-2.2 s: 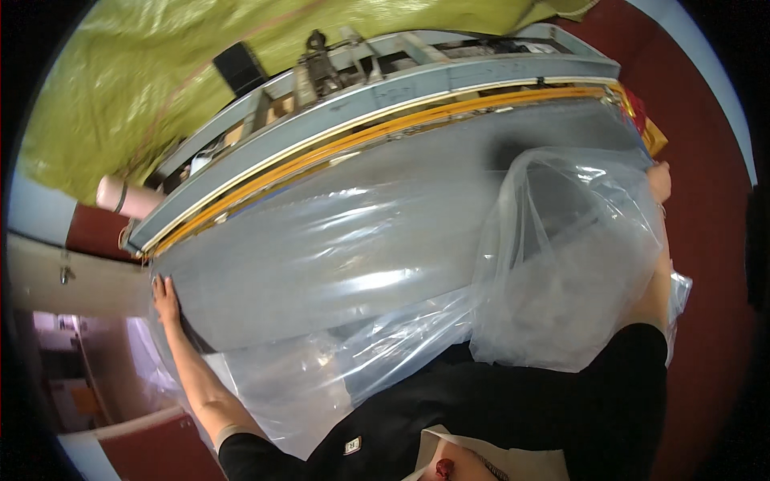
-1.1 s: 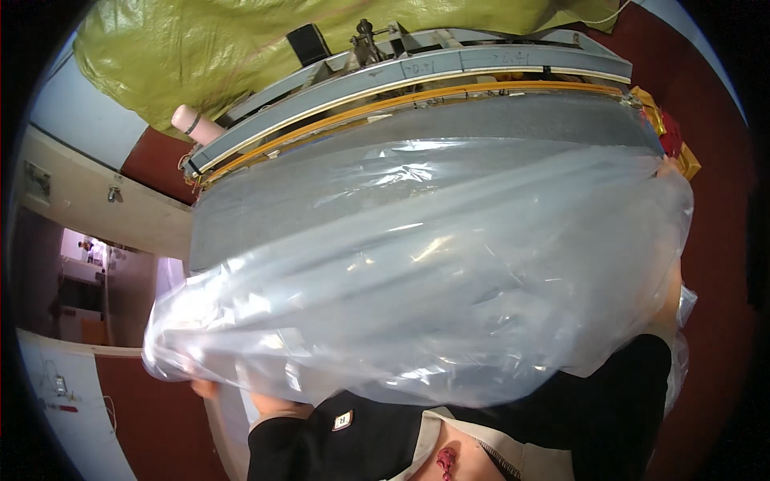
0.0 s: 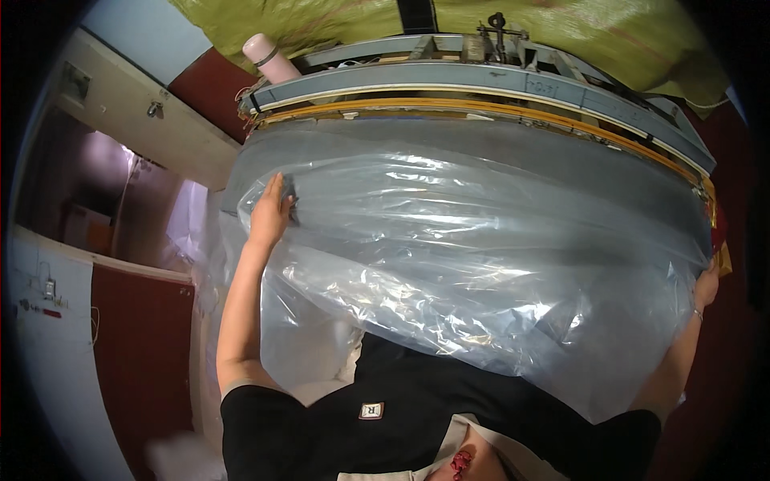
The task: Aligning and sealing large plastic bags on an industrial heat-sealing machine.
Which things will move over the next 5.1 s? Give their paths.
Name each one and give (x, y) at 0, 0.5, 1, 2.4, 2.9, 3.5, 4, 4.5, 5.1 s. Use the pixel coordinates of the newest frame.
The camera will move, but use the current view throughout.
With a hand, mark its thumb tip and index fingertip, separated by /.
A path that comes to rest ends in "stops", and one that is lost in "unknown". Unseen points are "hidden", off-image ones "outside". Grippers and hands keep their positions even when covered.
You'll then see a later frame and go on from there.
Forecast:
large clear plastic bag: (457, 265) (472, 263) (511, 260) (534, 224) (537, 229) (538, 231) (555, 241) (540, 248) (534, 225)
left hand: (299, 199)/(292, 174) (368, 146)/(363, 145) (352, 135)/(347, 132) (297, 110)/(300, 114) (291, 112)/(291, 115) (293, 112)/(293, 114) (289, 129)/(286, 128) (278, 142)/(276, 141) (281, 135)/(281, 134)
right hand: (712, 260)/(713, 263) (719, 274)/(716, 273) (730, 268)/(727, 260) (687, 172)/(685, 179) (691, 176)/(691, 182) (690, 177)/(693, 179) (712, 204)/(718, 204) (701, 193)/(701, 193) (677, 167)/(679, 175)

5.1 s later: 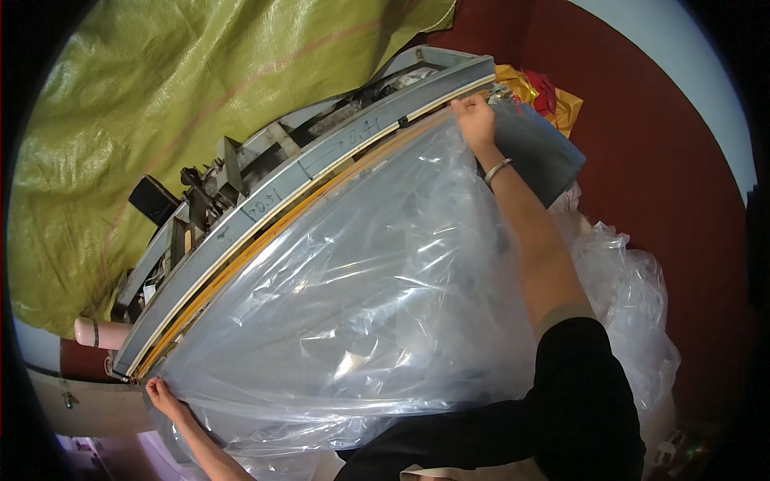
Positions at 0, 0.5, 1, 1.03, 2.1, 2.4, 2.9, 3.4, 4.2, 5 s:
large clear plastic bag: (373, 301) (355, 314) (265, 428) (266, 429) (381, 279) (327, 392) (307, 419) (336, 377) (336, 356) (405, 390)
left hand: (158, 381)/(157, 380) (154, 380)/(153, 378) (146, 441)/(143, 440) (147, 445)/(144, 443) (328, 415)/(340, 413) outside outside (216, 430)/(194, 416) (188, 359)/(185, 359) (241, 460)/(240, 459)
right hand: (457, 101)/(465, 105) (471, 93)/(475, 90) (176, 372)/(168, 350) (179, 378)/(176, 360) (533, 133)/(542, 134) (528, 135)/(534, 135) (528, 133)/(532, 133) (548, 137)/(551, 136) (582, 122)/(580, 121) (553, 219)/(559, 218)

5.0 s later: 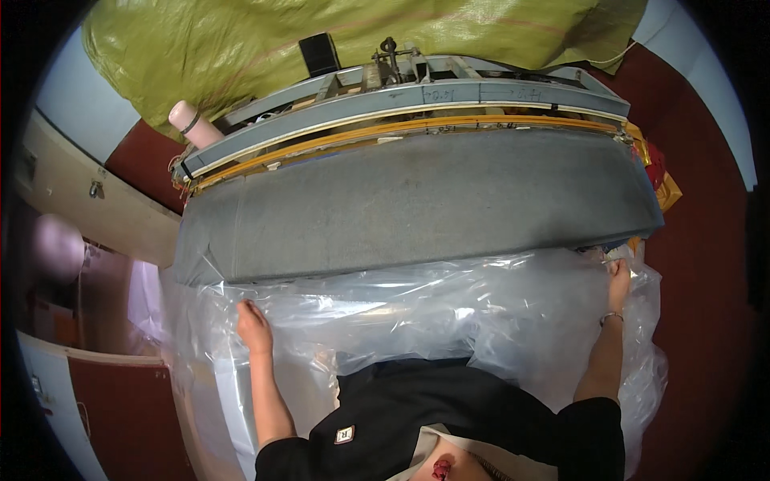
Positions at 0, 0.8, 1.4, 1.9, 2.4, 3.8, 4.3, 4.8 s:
large clear plastic bag: (445, 313) (440, 220) (424, 217) (352, 239) (438, 259) (400, 238) (429, 271) (446, 264)
left hand: (248, 300)/(247, 299) (224, 174)/(226, 181) (221, 175)/(220, 178) (180, 227)/(176, 226) (256, 313)/(243, 292) (155, 185)/(148, 181) (281, 207)/(276, 190) (319, 171)/(313, 171)
right hand: (617, 261)/(621, 264) (600, 128)/(603, 131) (611, 129)/(613, 130) (352, 146)/(354, 128) (579, 187)/(587, 192) (615, 189)/(621, 200) (642, 228)/(647, 236) (654, 266)/(657, 275)

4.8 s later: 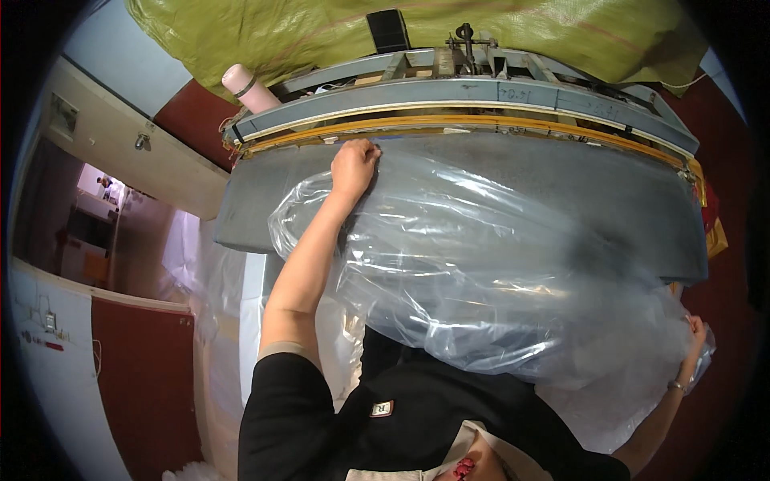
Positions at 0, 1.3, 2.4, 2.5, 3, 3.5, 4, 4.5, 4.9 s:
large clear plastic bag: (493, 271) (492, 218) (493, 259) (534, 276) (611, 381) (618, 398) (635, 385) (620, 424) (625, 371)
left hand: (378, 152)/(371, 151) (296, 133)/(294, 139) (243, 239)/(240, 236) (241, 247)/(238, 243) (238, 244)/(235, 240) (242, 246)/(241, 241) (246, 261)/(245, 257) (241, 274)/(240, 268) (253, 277)/(251, 271)
right hand: (688, 317)/(688, 327) (657, 153)/(661, 158) (548, 316)/(562, 297) (576, 326)/(590, 311) (656, 435)/(665, 436) (650, 465)/(650, 470) (563, 355)/(580, 318) outside (681, 378)/(684, 378)

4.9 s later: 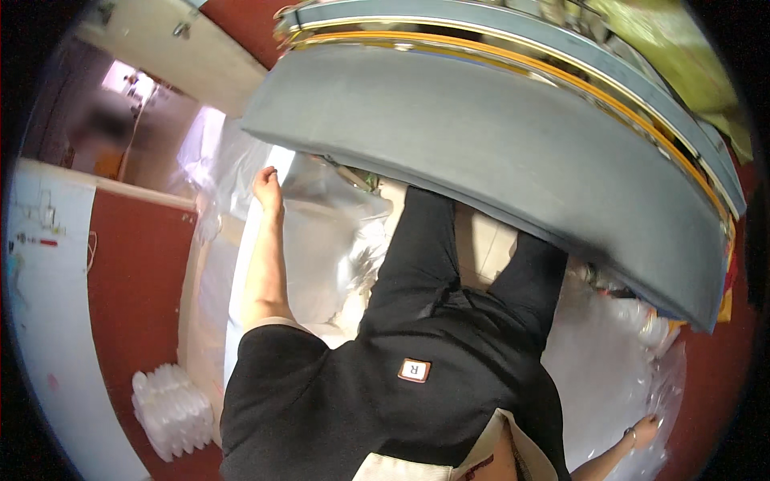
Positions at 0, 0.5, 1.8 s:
large clear plastic bag: (608, 385) (588, 332) (588, 332)
large clear plastic bag: (301, 240) (280, 217) (258, 219)
left hand: (275, 174)/(274, 168) (273, 191)/(274, 191) (380, 269)/(380, 260)
right hand: (654, 416)/(655, 418) (639, 216)/(641, 210) (375, 260)/(366, 242)

